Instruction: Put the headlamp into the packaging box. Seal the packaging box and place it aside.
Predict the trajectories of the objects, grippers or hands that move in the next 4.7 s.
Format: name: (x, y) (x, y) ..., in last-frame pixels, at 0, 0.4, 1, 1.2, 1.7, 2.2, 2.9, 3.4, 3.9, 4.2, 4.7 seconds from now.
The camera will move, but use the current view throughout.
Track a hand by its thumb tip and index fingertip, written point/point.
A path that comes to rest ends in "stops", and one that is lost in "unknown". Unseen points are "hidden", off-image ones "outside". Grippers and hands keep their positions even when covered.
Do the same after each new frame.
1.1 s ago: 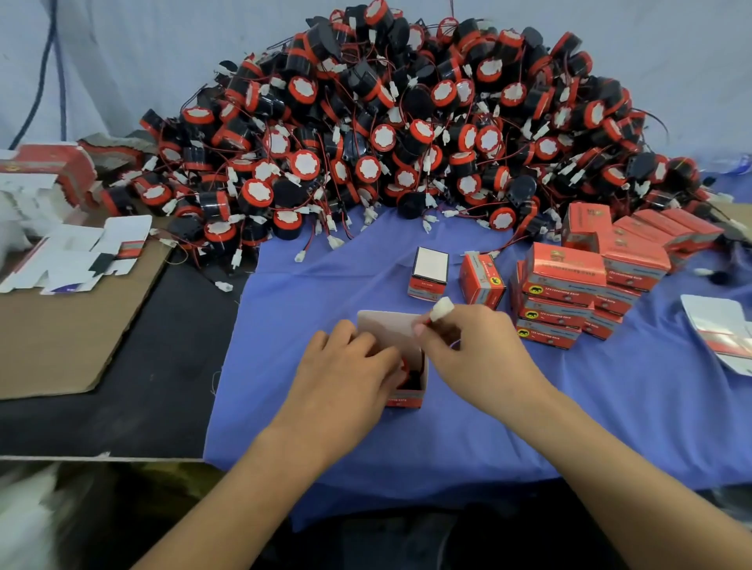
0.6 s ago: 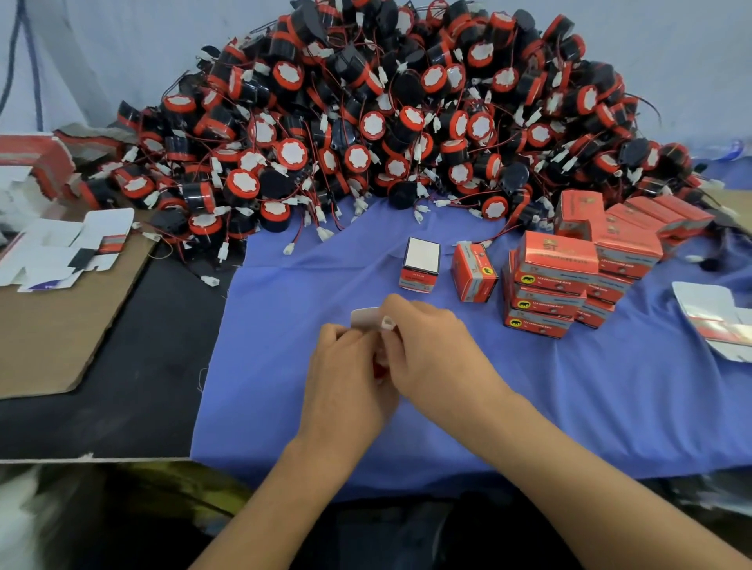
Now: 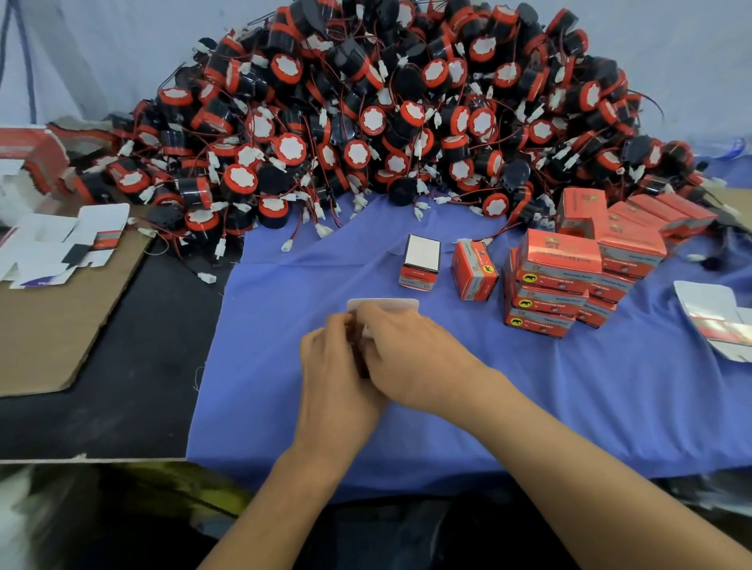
red cardboard packaging box: (382, 343) (382, 348) (380, 354) (385, 355) (387, 357) (390, 359) (391, 365) stops
red and black headlamp: (362, 356) (366, 358) (373, 360) (375, 361) (373, 362) (388, 357) hidden hidden hidden hidden hidden
left hand: (377, 365)/(365, 334) (369, 376)/(360, 342) (382, 384)/(356, 338) (382, 383)/(359, 339) (384, 385)/(345, 323) (390, 380)/(357, 340) (357, 367)/(374, 339) (378, 387)/(377, 348) (370, 363)/(375, 343) (367, 377)/(371, 347) (366, 387)/(367, 355)
right hand: (363, 342)/(352, 326) (361, 352)/(372, 361) (352, 366)/(346, 372) (362, 366)/(354, 360) (359, 366)/(364, 360) (444, 309)/(430, 301) (403, 390)/(401, 341) (405, 382)/(396, 345) (413, 357)/(394, 338) (413, 367)/(395, 342) (410, 377)/(394, 347)

